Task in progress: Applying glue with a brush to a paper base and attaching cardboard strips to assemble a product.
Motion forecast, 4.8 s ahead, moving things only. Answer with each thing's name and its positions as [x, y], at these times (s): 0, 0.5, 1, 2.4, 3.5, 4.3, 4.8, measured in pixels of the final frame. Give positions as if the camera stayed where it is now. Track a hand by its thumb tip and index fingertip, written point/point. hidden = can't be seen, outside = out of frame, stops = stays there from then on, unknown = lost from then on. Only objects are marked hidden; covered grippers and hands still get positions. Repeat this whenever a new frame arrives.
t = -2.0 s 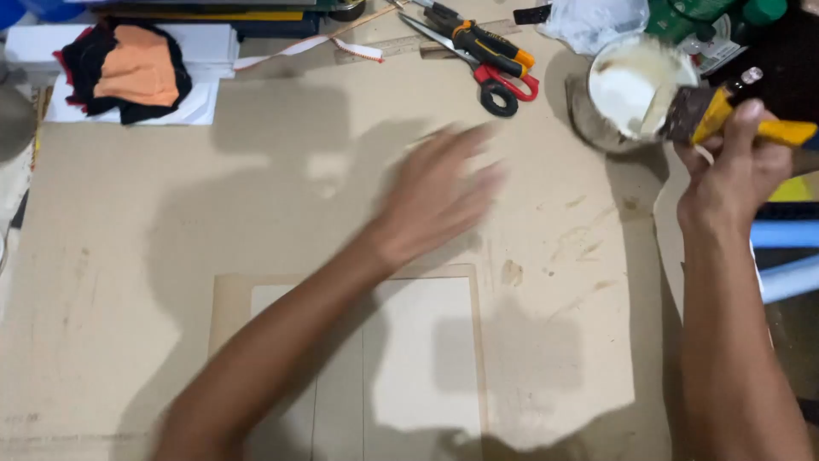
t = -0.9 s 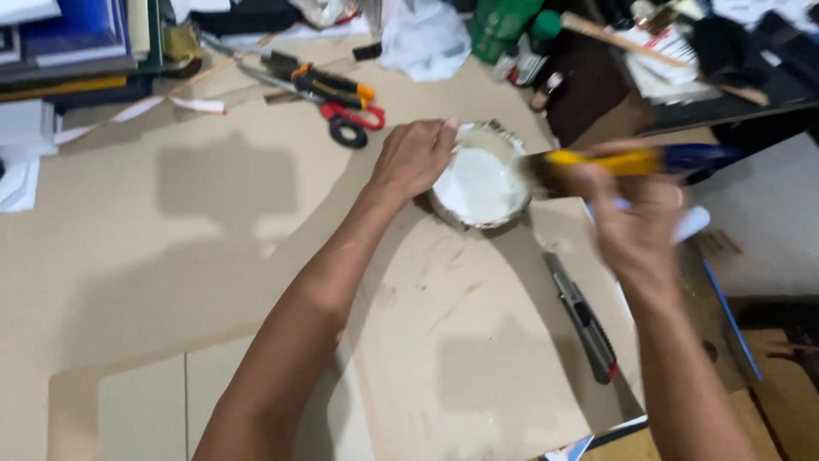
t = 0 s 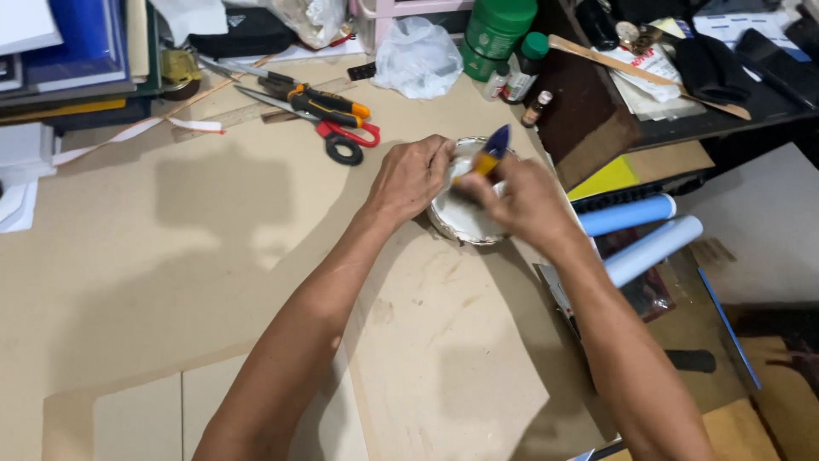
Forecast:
yellow and blue handled paintbrush: [484, 163] [557, 134] [545, 170] [463, 345] outside outside outside
metal can of white glue: [468, 195] [468, 177] [466, 179] [457, 188] stops
left hand: [448, 144]/[452, 156] [433, 136]/[434, 153] [432, 136]/[436, 151] outside outside outside outside
right hand: [475, 178]/[481, 170] [537, 138]/[534, 137] [535, 175]/[540, 179] [449, 354]/[457, 343] outside [307, 451]/[289, 444] outside

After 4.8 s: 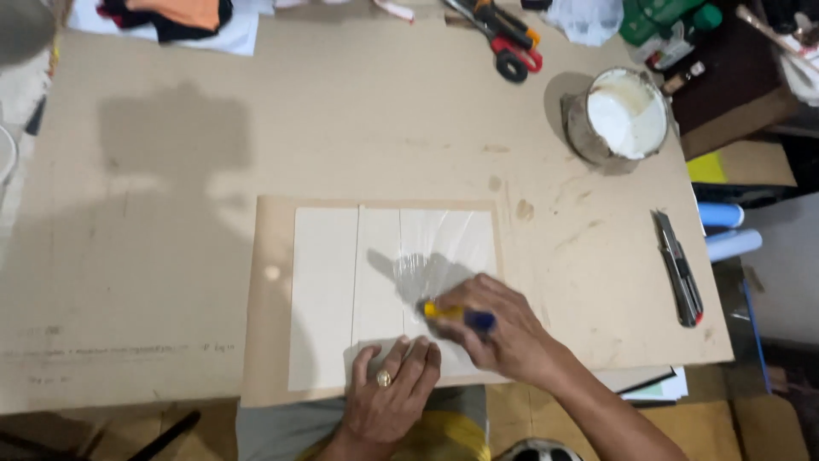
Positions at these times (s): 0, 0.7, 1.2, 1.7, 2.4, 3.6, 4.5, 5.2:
yellow and blue handled paintbrush: [453, 314] [483, 227] [454, 316] [457, 353] [501, 330] [494, 208] [439, 418] [508, 215]
left hand: [426, 357]/[433, 343] [423, 359]/[430, 343] [429, 416]/[429, 352] [385, 232]/[405, 239] [380, 235]/[404, 241] [406, 300]/[410, 238] [416, 301]/[411, 233] [415, 318]/[410, 238]
right hand: [450, 307]/[443, 311] [466, 240]/[459, 229] [438, 326]/[433, 308] [436, 358]/[435, 344] [455, 314]/[449, 299] [477, 230]/[478, 210] [435, 412]/[431, 407] [491, 232]/[492, 214]

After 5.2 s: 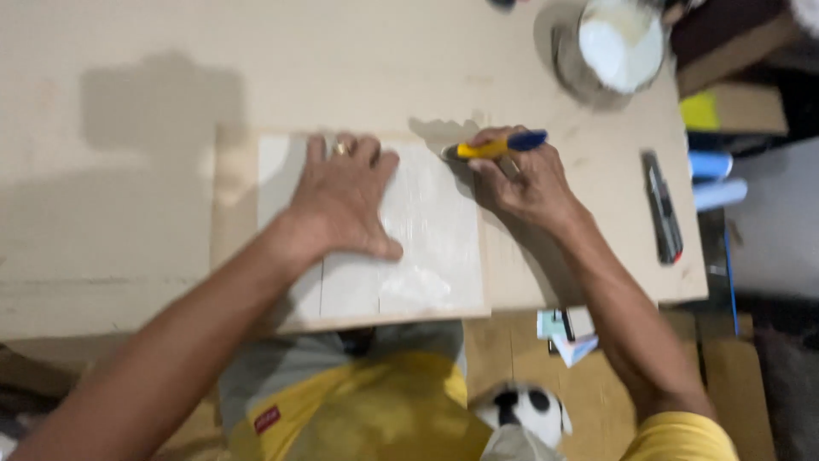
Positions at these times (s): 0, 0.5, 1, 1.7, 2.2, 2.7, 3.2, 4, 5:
yellow and blue handled paintbrush: [493, 147] [557, 319] [498, 163] outside [667, 3] [629, 64] [340, 249] [339, 174] [539, 202]
thin cardboard strip: [324, 287] [324, 287] [324, 287] [324, 287] [324, 287] [324, 287] [324, 287] [324, 287] [306, 248]
left hand: [392, 253]/[389, 173] [393, 255]/[392, 166] [385, 251]/[389, 173] [388, 250]/[405, 199] [322, 306]/[277, 285] [332, 312]/[301, 288] [308, 309]/[296, 325] [310, 316]/[310, 313] [305, 324]/[312, 318]
right hand: [474, 166]/[476, 147] [509, 327]/[511, 303] [466, 188]/[469, 167] [684, 8]/outside [632, 25]/[651, 11] [637, 39]/[607, 21] [321, 281]/[317, 269] [327, 198]/[327, 192] [509, 213]/[514, 192]

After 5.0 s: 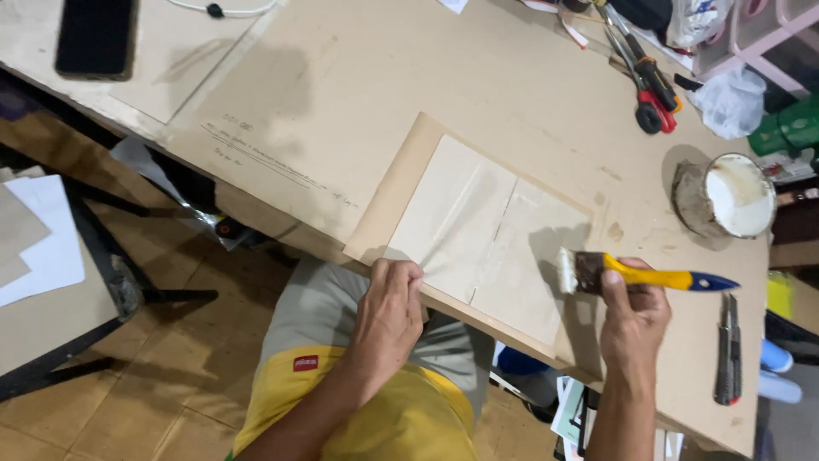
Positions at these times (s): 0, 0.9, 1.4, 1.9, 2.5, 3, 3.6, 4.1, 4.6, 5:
yellow and blue handled paintbrush: [642, 277] [589, 281] [473, 204] [469, 184] outside [810, 192] outside [764, 201] [465, 171] [447, 241]
thin cardboard strip: [445, 224] [418, 225] [431, 189] [424, 208] [448, 202] [466, 198] [391, 134] [371, 124] [347, 112] [347, 112]
left hand: [411, 282]/[418, 281] [466, 158]/[469, 157] [414, 249]/[402, 243] [432, 246]/[413, 237] [424, 241]/[429, 218] [433, 230]/[426, 205] [362, 141]/[352, 124] [428, 299]/[438, 269] [418, 278]/[431, 268] [425, 278]/[431, 266]
right hand: [612, 275]/[620, 262] [557, 293]/[560, 275] [443, 221]/[446, 200] [446, 197]/[442, 198] outside [781, 189]/[796, 185] outside/[812, 231] [771, 208]/[770, 209] [452, 182]/[439, 181] [440, 238]/[431, 243]

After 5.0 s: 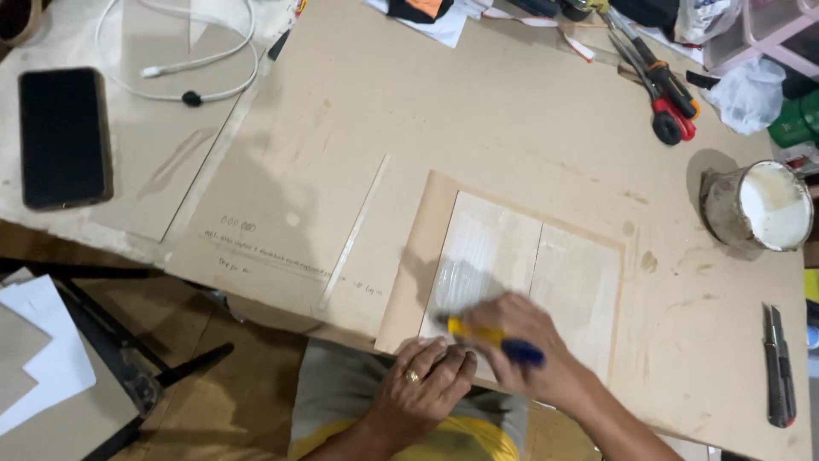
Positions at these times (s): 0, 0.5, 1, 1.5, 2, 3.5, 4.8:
yellow and blue handled paintbrush: [486, 336] [493, 336] [538, 337] [571, 321] [518, 314] [487, 355] [552, 341]
left hand: [465, 372]/[469, 355] [463, 362]/[470, 356] [462, 372]/[470, 356] [461, 377]/[486, 350] [466, 373]/[486, 354] [460, 223]/[467, 235] [443, 253]/[450, 254]
right hand: [479, 336]/[468, 337] [479, 345]/[472, 329] [520, 341]/[512, 337] [547, 334]/[535, 333] [503, 325]/[500, 316] [466, 369]/[458, 358] [520, 353]/[518, 338]

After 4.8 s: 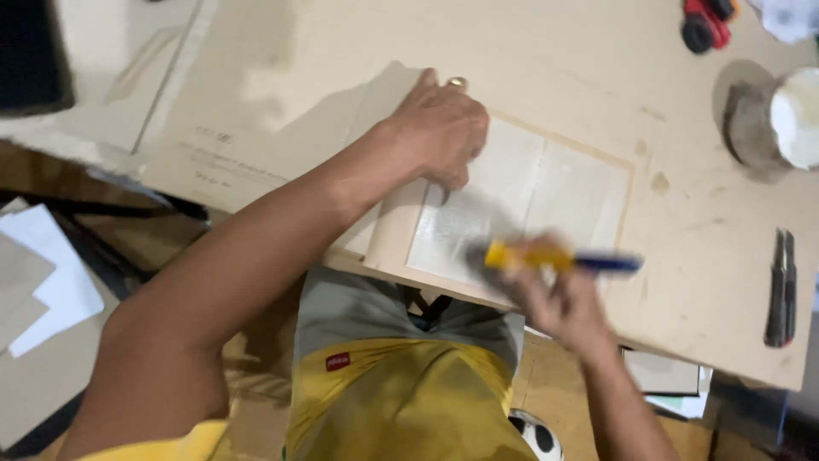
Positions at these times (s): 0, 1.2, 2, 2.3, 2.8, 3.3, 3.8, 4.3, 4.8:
yellow and blue handled paintbrush: [550, 257] [535, 315] [545, 307] [481, 310] [483, 300] [597, 91] [523, 64] outside [771, 239]
left hand: [439, 171]/[447, 172] [455, 210]/[446, 173] [451, 215]/[449, 170] [456, 218]/[456, 168] [446, 213]/[454, 169] [451, 205]/[463, 167] [454, 203]/[470, 161] [478, 223]/[472, 165] [511, 231]/[516, 156]
right hand: [516, 270]/[516, 256] [517, 324]/[510, 310] [543, 309]/[520, 300] [451, 327]/[470, 325] [461, 302]/[460, 291] [561, 105]/[571, 98] [511, 83]/[517, 67] outside [727, 233]/[747, 221]

